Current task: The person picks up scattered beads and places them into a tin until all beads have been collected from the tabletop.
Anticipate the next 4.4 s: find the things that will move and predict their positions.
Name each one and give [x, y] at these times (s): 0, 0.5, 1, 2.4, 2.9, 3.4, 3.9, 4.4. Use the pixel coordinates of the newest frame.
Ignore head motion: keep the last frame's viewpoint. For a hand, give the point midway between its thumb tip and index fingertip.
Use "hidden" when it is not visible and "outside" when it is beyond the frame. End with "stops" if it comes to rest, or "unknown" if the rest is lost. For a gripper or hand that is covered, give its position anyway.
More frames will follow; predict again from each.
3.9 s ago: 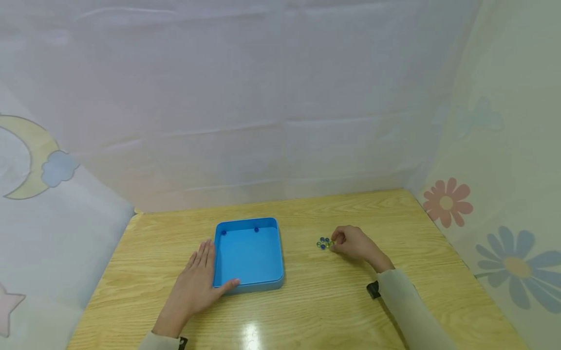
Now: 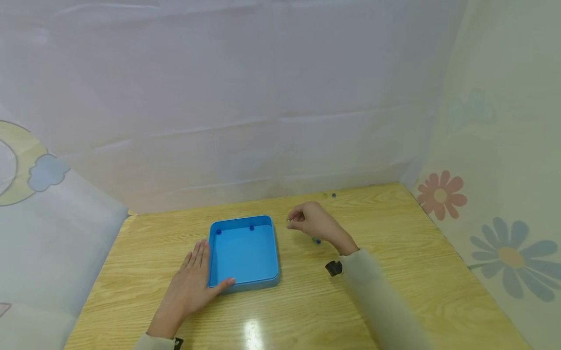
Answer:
green glass bead: [288, 224] [270, 226] [255, 229] [229, 244] [224, 249] [226, 249] [249, 233] [249, 233]
right hand: [293, 225] [274, 228] [259, 233] [232, 247] [228, 251] [231, 253] [231, 249] [229, 247]

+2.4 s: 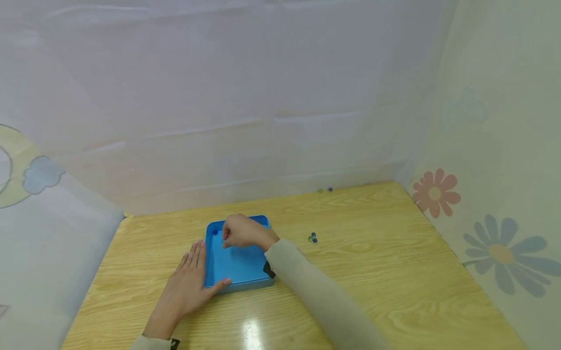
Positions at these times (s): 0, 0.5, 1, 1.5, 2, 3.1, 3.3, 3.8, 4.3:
green glass bead: [224, 244] [219, 249] [221, 249] [243, 233] stops
right hand: [228, 247] [224, 251] [227, 253] [226, 249] [225, 248] [236, 232] [241, 228] [265, 218] [285, 212]

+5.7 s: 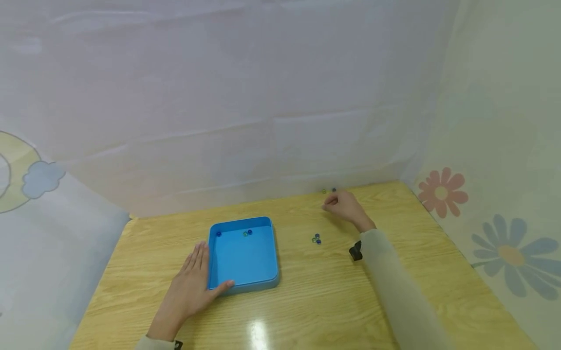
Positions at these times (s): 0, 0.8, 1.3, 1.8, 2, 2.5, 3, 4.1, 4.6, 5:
blue glass bead: [334, 190] [334, 190] [334, 190] [334, 190] [334, 190] hidden hidden [332, 193] [325, 194] [311, 196]
right hand: [330, 207] [342, 201] [345, 199] [345, 197] [343, 197] [339, 195] [339, 195] [343, 199] [332, 197] [317, 199]

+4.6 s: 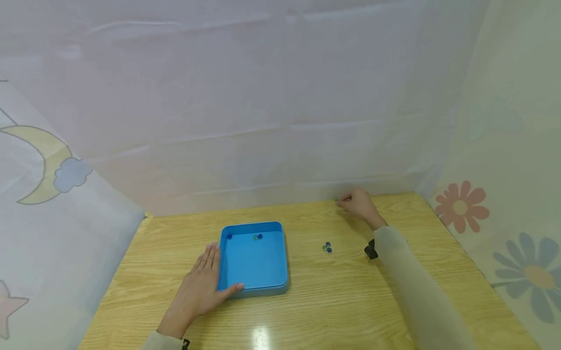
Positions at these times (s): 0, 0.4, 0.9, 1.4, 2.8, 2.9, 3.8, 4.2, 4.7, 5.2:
blue glass bead: [337, 201] [323, 203] [302, 212] [282, 224] [243, 241] [240, 241] [230, 246] [254, 234] stops
right hand: [344, 204] [330, 206] [307, 217] [288, 227] [249, 246] [247, 246] [237, 251] [234, 251] [235, 248] [246, 234]

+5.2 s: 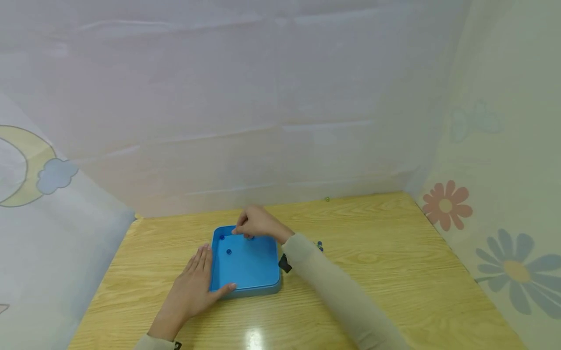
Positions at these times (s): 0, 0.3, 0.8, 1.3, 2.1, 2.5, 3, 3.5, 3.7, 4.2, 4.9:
right hand: [239, 235] [253, 221] [284, 207] [305, 202] [334, 200] [338, 203] stops

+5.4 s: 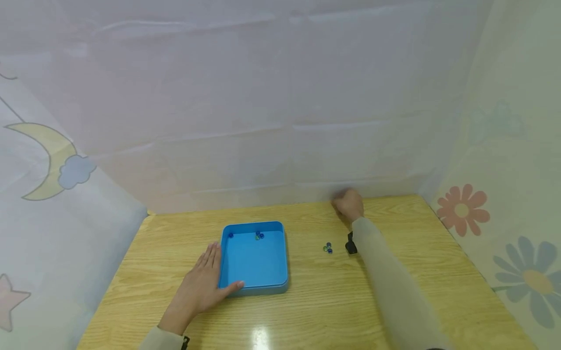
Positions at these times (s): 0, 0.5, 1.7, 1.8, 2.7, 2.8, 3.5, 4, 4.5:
yellow-green glass bead: hidden [323, 202] [280, 227] [275, 230] [244, 247] [243, 247] [235, 246] [232, 251] [238, 258]
right hand: [343, 205] [330, 206] [285, 230] [281, 234] [250, 252] [248, 251] [240, 249] [238, 254] [238, 255]

